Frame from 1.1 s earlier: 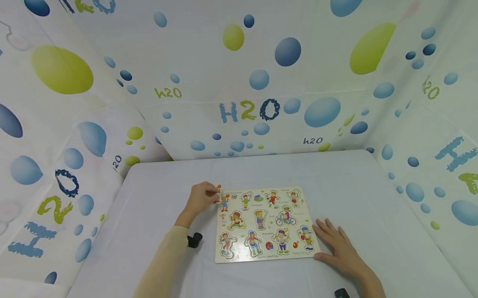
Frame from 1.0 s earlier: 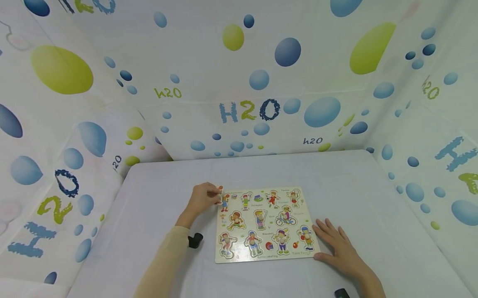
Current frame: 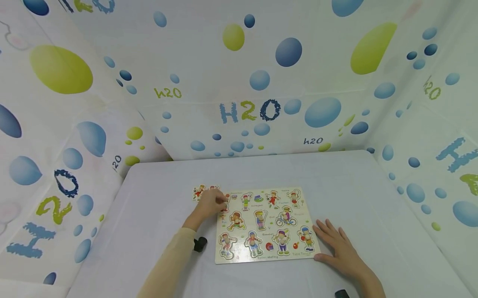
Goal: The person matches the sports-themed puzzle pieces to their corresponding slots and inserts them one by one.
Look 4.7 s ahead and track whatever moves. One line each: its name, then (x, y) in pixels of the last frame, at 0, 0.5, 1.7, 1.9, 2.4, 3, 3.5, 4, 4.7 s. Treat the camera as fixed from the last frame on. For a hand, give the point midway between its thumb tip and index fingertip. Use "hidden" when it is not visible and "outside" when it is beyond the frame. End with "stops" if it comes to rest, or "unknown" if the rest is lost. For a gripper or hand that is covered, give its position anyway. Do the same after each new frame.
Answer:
soccer player puzzle piece: (199, 192) (199, 192) (199, 192) (199, 192) (199, 192) (200, 193) (200, 193) (200, 193) (223, 188)
left hand: (220, 203) (221, 203) (219, 201) (214, 195) (199, 188) (195, 190) (195, 191) (194, 190) (218, 186)

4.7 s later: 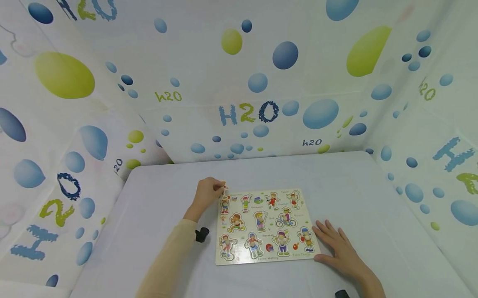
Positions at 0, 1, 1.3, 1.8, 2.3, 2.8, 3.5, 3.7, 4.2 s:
soccer player puzzle piece: (223, 190) (271, 199) stops
left hand: (218, 187) (263, 193) (267, 195) (268, 198) (270, 200) (270, 200) (267, 197) (262, 192) (245, 184)

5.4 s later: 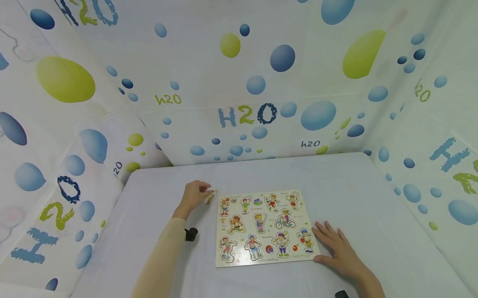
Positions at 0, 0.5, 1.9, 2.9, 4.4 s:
green-shirted athlete puzzle piece: (211, 197) (211, 197) (212, 197) (236, 194) (246, 202)
left hand: (205, 189) (205, 196) (205, 195) (229, 193) (241, 202)

